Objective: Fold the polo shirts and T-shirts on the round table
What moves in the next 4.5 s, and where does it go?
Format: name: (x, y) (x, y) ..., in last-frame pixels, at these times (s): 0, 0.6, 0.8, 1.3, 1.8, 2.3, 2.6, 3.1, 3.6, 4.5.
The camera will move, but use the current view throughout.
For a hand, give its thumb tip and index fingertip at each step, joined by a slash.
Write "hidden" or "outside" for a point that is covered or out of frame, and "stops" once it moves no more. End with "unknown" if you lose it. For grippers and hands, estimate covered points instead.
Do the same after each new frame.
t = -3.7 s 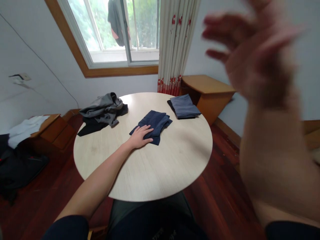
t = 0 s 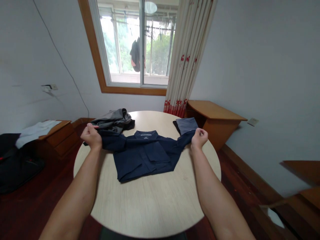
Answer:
navy polo shirt: (146, 155) (148, 157) (147, 156) (148, 162) (161, 151) (162, 150) (161, 152) (152, 136) (153, 152) (119, 117)
left hand: (90, 124)/(99, 127) (140, 145)/(140, 145) (138, 137)/(139, 138) (148, 139)/(149, 136) (160, 171)/(162, 154) (151, 157)/(155, 150) (152, 161)/(159, 155) (122, 133)/(126, 129) (151, 153)/(150, 136) (122, 124)/(119, 114)
right hand: (198, 128)/(197, 128) (162, 147)/(162, 145) (160, 141)/(161, 143) (155, 145)/(154, 142) (170, 133)/(172, 131) (170, 132)/(173, 130) (167, 133)/(169, 131) (176, 129)/(179, 128) (155, 141)/(154, 139) (179, 132)/(179, 131)

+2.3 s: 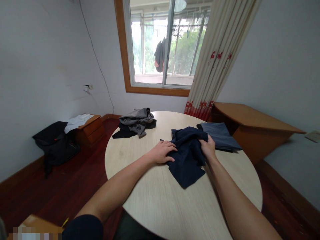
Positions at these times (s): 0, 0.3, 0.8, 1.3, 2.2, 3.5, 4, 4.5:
navy polo shirt: (187, 154) (186, 156) (179, 137) (179, 154) (144, 115) (140, 118) stops
gray-blue polo shirt with striped trim: (222, 136) (222, 136) (222, 136) (222, 136) (225, 133) (175, 151) (172, 145) (175, 146)
left hand: (174, 159)/(178, 152) (174, 163)/(181, 158) (147, 131)/(151, 127) (174, 154)/(173, 137) (146, 122)/(144, 112) (169, 153)/(172, 142) (167, 137)/(169, 138) (172, 141)/(168, 137)
right hand: (197, 136)/(199, 134) (192, 137)/(194, 135) (204, 133)/(207, 133) (181, 143)/(179, 141) (207, 137)/(206, 135) (187, 146)/(183, 139) (185, 142)/(185, 146) (181, 146)/(181, 145)

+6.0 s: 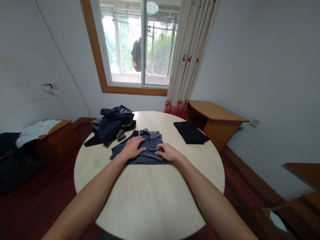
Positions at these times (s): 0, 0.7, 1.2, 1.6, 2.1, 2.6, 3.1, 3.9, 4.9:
gray-blue polo shirt with striped trim: (145, 148) (149, 148) (151, 138) (150, 163) (152, 171) (152, 172) (153, 170) (155, 161) (157, 150)
left hand: (146, 147)/(146, 141) (144, 149)/(143, 146) (134, 132)/(136, 132) (133, 131)/(135, 131) (141, 137)/(144, 137) (147, 141)/(151, 141) (143, 138)/(146, 139) (145, 156)/(148, 147) (133, 131)/(129, 125)
right hand: (155, 153)/(157, 153) (166, 142)/(166, 137) (174, 133)/(175, 133) (159, 149)/(156, 142) (152, 163)/(148, 159) (153, 161)/(153, 162) (159, 142)/(163, 146) (165, 147)/(163, 139) (174, 135)/(173, 134)

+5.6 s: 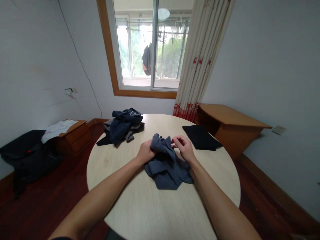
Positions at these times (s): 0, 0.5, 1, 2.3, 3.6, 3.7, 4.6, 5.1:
gray-blue polo shirt with striped trim: (166, 162) (132, 110) (124, 119) stops
black buttoned top: (201, 137) (201, 137) (203, 137) (176, 146) (163, 167) (163, 169) (164, 178) (164, 190)
left hand: (157, 149)/(159, 147) (128, 102)/(123, 102) (145, 117)/(145, 114) (163, 158)/(164, 148) (147, 140)/(146, 136) (151, 147)/(150, 142) (153, 151)/(153, 141) (151, 153)/(151, 153)
right hand: (173, 139)/(172, 142) (179, 138)/(177, 143) (195, 145)/(196, 140) (192, 147)/(189, 139) (174, 146)/(174, 142) (171, 149)/(170, 145) (180, 138)/(180, 139) (175, 158)/(177, 159)

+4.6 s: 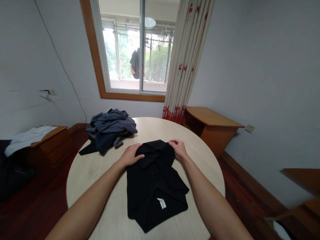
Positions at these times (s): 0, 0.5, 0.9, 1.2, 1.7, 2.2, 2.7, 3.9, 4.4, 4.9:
black buttoned top: (155, 181) (155, 194) (156, 187) (156, 186) (157, 187) (154, 176) (151, 183) (116, 127) (111, 123) (111, 123)
left hand: (143, 155)/(143, 144) (141, 157)/(141, 157) (140, 144)/(138, 140) (156, 173)/(154, 164) (145, 148)/(144, 152) (142, 152)/(140, 144) (149, 165)/(151, 144) (112, 117)/(107, 110) (149, 153)/(146, 157) (148, 155)/(145, 158)
right hand: (169, 140)/(169, 141) (166, 160)/(167, 161) (177, 139)/(178, 136) (166, 148)/(163, 143) (170, 143)/(169, 143) (172, 147)/(176, 140) (154, 160)/(151, 155) (168, 143)/(168, 145) (159, 153)/(158, 155) (157, 153)/(159, 155)

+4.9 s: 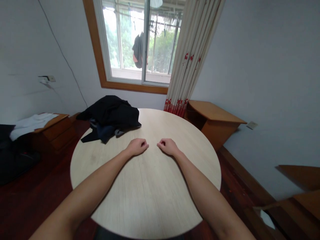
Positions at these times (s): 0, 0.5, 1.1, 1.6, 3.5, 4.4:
navy polo shirt: (105, 133) (105, 133) (105, 133) (105, 133) (114, 128) (130, 119)
black buttoned top: (112, 112) (112, 112) (112, 112) (112, 112) (165, 136) (174, 144)
left hand: (148, 145)/(145, 148) (149, 145)/(145, 149) (148, 144)/(144, 149) (145, 141)/(144, 142) (139, 142)/(134, 123) (139, 127)/(138, 125)
right hand: (158, 144)/(159, 147) (159, 145)/(160, 147) (159, 145)/(160, 148) (160, 145)/(161, 148) (183, 128)/(180, 127) (177, 133)/(176, 131)

